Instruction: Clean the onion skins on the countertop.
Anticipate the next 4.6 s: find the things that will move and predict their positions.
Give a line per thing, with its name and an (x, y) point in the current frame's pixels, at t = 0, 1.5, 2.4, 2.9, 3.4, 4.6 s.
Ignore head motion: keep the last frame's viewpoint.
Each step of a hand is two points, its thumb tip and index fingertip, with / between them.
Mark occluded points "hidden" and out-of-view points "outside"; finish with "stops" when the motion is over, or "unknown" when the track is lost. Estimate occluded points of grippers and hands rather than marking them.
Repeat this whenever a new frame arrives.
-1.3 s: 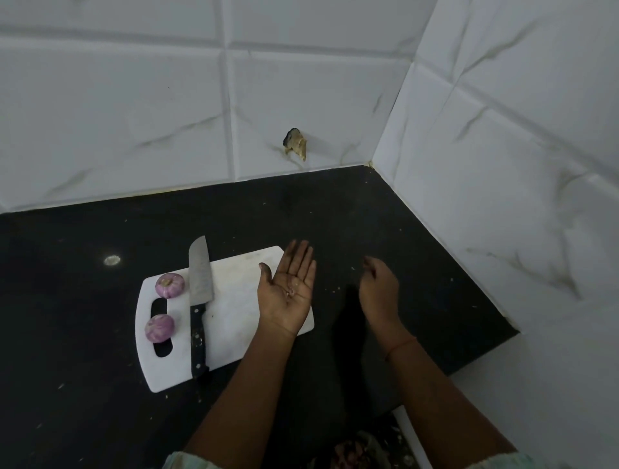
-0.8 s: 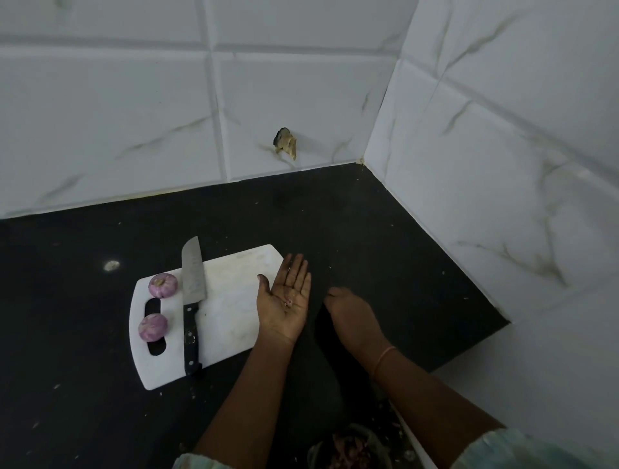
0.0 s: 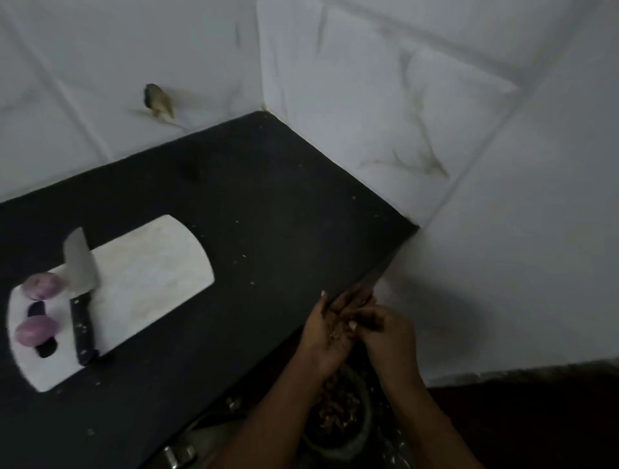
black-handled kitchen knife: (82, 291) (82, 291) (82, 291) (79, 282) (145, 255) (134, 240)
peeled red onion: (42, 286) (42, 286) (42, 286) (42, 286) (42, 286) (74, 266)
peeled red onion: (36, 330) (36, 330) (36, 330) (37, 330) (37, 330) (81, 297)
left hand: (328, 290)/(363, 295) (341, 382)/(344, 388) (122, 222)/(124, 206) (43, 293)/(16, 273) (58, 326)/(17, 304) (98, 309)/(65, 284)
right hand: (351, 326)/(345, 315) (356, 382)/(360, 379) (173, 246)/(167, 239) (52, 314)/(60, 274) (137, 277)/(142, 246) (86, 270)/(53, 249)

